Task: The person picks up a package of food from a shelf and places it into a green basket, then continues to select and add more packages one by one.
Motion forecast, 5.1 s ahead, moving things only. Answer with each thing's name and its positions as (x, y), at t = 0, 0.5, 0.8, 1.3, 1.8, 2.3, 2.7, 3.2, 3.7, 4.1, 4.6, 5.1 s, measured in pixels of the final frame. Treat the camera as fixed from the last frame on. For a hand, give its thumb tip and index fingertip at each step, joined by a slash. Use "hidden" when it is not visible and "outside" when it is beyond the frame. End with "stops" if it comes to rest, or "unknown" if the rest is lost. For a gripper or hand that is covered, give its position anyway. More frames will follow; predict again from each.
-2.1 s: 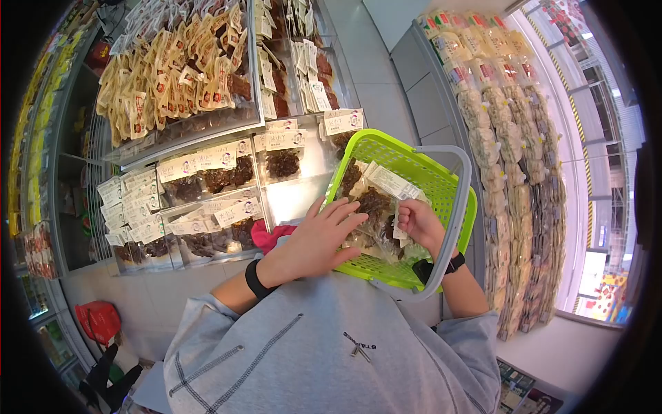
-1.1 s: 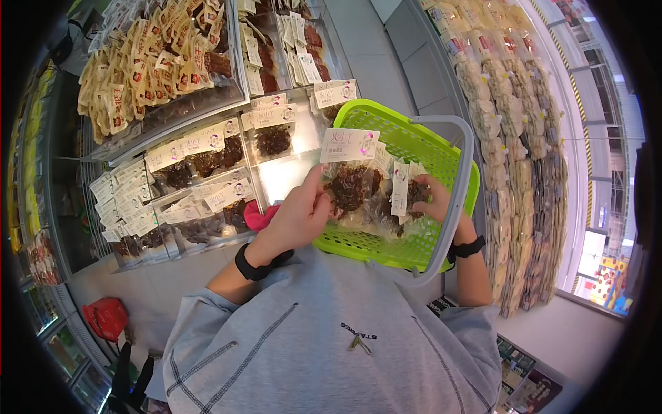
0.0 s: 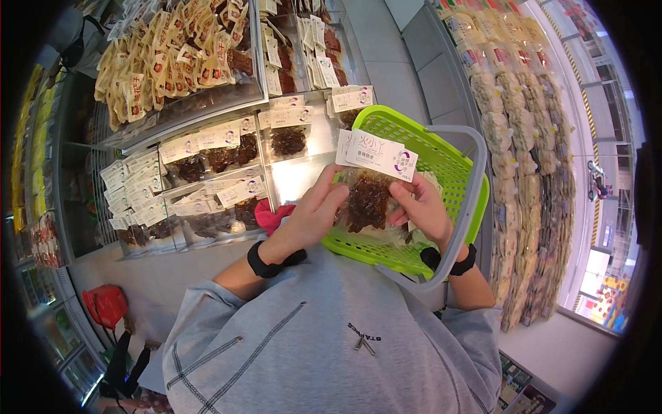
green plastic shopping basket: (407, 195) (394, 195) (392, 196) (391, 196) (390, 196) (389, 195) (398, 193) (403, 194) (405, 193) (401, 196) (402, 194) (406, 192)
clear snack packet with white label: (369, 189) (267, 146) (295, 168) (307, 182) (298, 175) (289, 180) stops
clear snack packet with white label: (419, 200) (410, 206) (408, 204) (407, 203) (407, 204) (404, 203) (413, 202) (422, 211) (413, 216) (415, 215) (427, 198) (539, 164)
clear snack packet with white label: hidden (371, 186) (369, 188) (369, 188) (367, 187) (365, 187) (375, 185) (379, 186) (375, 184) (374, 189) (372, 195) (306, 120)
left hand: (346, 197)/(351, 168) (260, 162)/(255, 148) (287, 176)/(284, 167) (302, 180)/(307, 181) (320, 190)/(325, 182) (310, 189)/(314, 180) (330, 157)/(328, 151) (347, 200)/(339, 165) (362, 206)/(354, 152) (394, 228)/(400, 168) (377, 182)/(376, 163) (292, 125)/(290, 104)
right hand: (395, 185)/(392, 179) (460, 174)/(431, 178) (467, 178)/(438, 180) (467, 177)/(437, 181) (469, 175)/(440, 181) (465, 176)/(435, 181) (423, 190)/(424, 179) (424, 201)/(422, 183) (434, 208)/(434, 201) (424, 211)/(430, 182) (452, 190)/(453, 174) (564, 209)/(583, 206)

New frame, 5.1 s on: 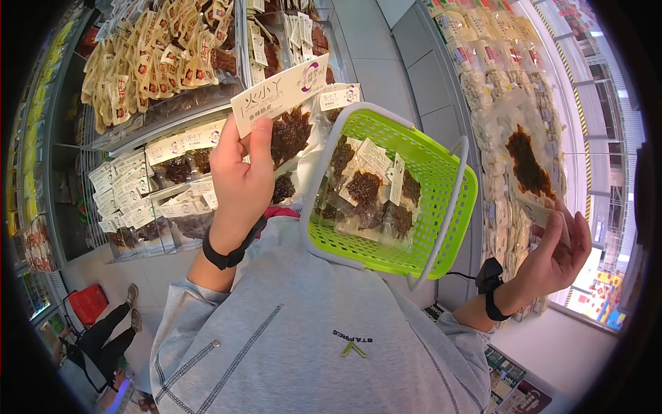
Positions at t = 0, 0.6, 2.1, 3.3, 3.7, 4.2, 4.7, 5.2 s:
green plastic shopping basket: (391, 194) (382, 189) (372, 195) (367, 191) (366, 191) (397, 200) (404, 204) (407, 201)
clear snack packet with white label: (530, 166) (386, 229) (302, 175) hidden hidden hidden hidden hidden
clear snack packet with white label: (287, 122) (364, 233) (297, 178) hidden hidden (326, 167) (322, 165) (297, 170)
clear snack packet with white label: hidden hidden (349, 188) (344, 186) (345, 186) (377, 194) (385, 196) (388, 196)
left hand: (272, 128)/(270, 106) (377, 220)/(393, 204) (290, 180)/(292, 158) (311, 184)/(320, 177) (323, 187)/(333, 180) (335, 191)/(347, 186) (336, 186)/(348, 174) (322, 176)/(322, 173)
right hand: (554, 212)/(575, 209) (406, 201)/(428, 156) (451, 231)/(440, 237) (434, 224)/(421, 231) (438, 224)/(425, 231) (501, 248)/(490, 255) (489, 250)/(480, 256) (483, 243)/(475, 249)

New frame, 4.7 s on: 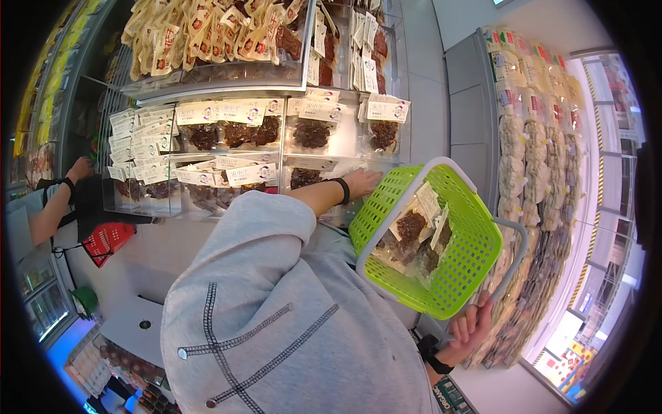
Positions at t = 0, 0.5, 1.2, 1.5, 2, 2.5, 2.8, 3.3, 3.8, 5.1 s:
green plastic shopping basket: (427, 236) (431, 235) (431, 237) (432, 237) (439, 240) (452, 250) (455, 259) (459, 262) (436, 252) hidden
clear snack packet with white label: (352, 171) (328, 171) (311, 174) (304, 168) (307, 167) (342, 193) hidden hidden hidden hidden
clear snack packet with white label: (412, 224) (417, 225) (416, 228) (417, 230) (424, 234) (439, 243) (420, 234) (450, 258) (315, 162) (310, 187)
left hand: (360, 196)/(375, 187) (351, 183)/(352, 180) (336, 195)/(336, 191) (325, 190)/(328, 186) (335, 188)/(342, 183) (409, 221)/(431, 213) (393, 212)/(404, 199) (417, 239)/(426, 229) (305, 179)/(305, 165) (301, 160)/(305, 155)
right hand: (492, 301)/(482, 305) (489, 294)/(480, 297) (484, 295)/(476, 299) (483, 295)/(475, 299) (484, 296)/(473, 296) (474, 300)/(466, 293) (466, 301)/(462, 293) stops

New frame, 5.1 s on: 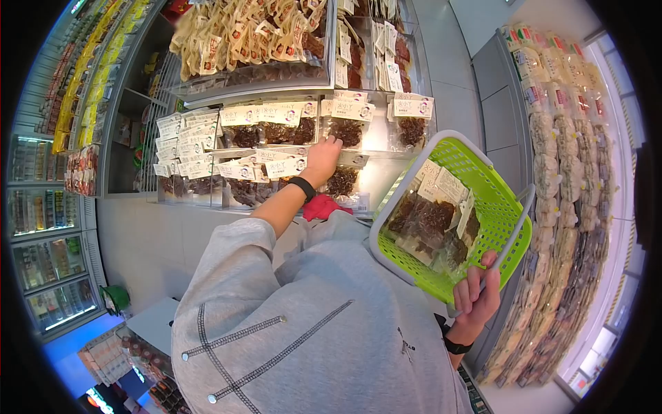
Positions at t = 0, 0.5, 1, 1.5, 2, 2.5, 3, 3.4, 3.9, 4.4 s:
green plastic shopping basket: hidden (452, 216) (458, 216) (465, 214) (462, 213) (453, 210) stops
bunch of clear snack packets with white labels: hidden hidden hidden hidden hidden (463, 221) (418, 222) (412, 231) (446, 214) (451, 221)
left hand: (334, 153)/(337, 148) (356, 184)/(361, 180) (405, 161)/(405, 132) (394, 205)/(414, 161) (396, 205)/(415, 161) (390, 208)/(408, 164) (391, 207)/(409, 164) (392, 205)/(409, 162) stops

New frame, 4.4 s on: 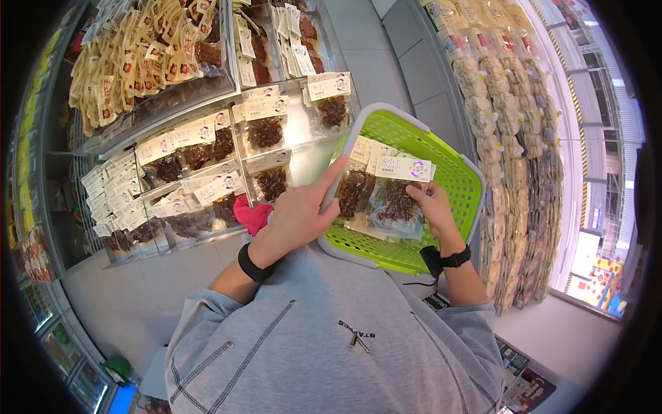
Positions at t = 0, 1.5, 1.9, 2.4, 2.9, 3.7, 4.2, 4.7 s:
green plastic shopping basket: (401, 191) (404, 191) (402, 192) (404, 193) (403, 194) (387, 195) (385, 197) (393, 203)
bunch of clear snack packets with white labels: (398, 195) (369, 186) (390, 187) (379, 189) (328, 194) (280, 178) (301, 165) (284, 169)
left hand: (333, 202)/(339, 155) (334, 203)/(340, 157) (344, 200)/(341, 152) (352, 209)/(337, 154) (306, 168)/(311, 149) (258, 179)/(256, 170) (309, 190)/(316, 183) (297, 184)/(301, 177)
right hand: (411, 191)/(415, 190) (372, 191)/(367, 180) (396, 187)/(393, 169) (379, 195)/(380, 174) (346, 236)/(349, 199) (344, 239)/(338, 215) (343, 244)/(336, 220) (342, 264)/(336, 245)

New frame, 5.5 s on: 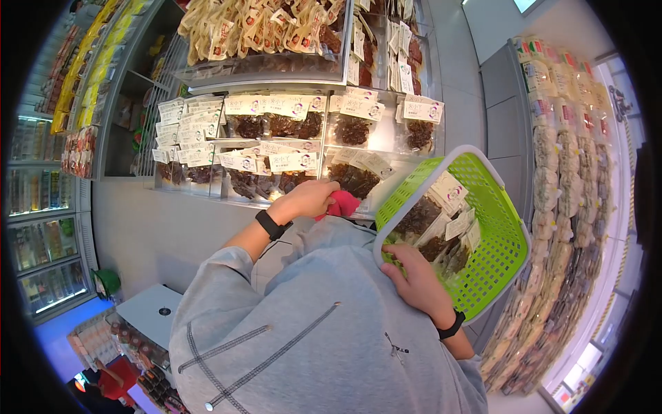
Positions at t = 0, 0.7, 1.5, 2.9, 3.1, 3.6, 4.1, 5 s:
green plastic shopping basket: (453, 231) (456, 227) (448, 222) (456, 220) (456, 219) stops
pink cloth: (340, 204) (411, 134) (390, 139) stops
bunch of clear snack packets with white labels: (360, 174) (364, 171) (367, 169) (348, 173) (346, 175) (345, 172) (352, 170) (352, 170)
left hand: (333, 203)/(334, 194) (407, 139)/(400, 129) (378, 196)/(383, 193) (358, 187)/(362, 184) (359, 186)/(368, 183) (357, 193)/(364, 186) (409, 208)/(416, 186) (406, 211)/(410, 195)
right hand: (387, 267)/(387, 251) (387, 262)/(388, 245) (386, 259)/(386, 242) (388, 257)/(388, 239) (389, 258)/(389, 240) (387, 256)/(389, 239) (398, 264)/(398, 240) (459, 231)/(453, 213)

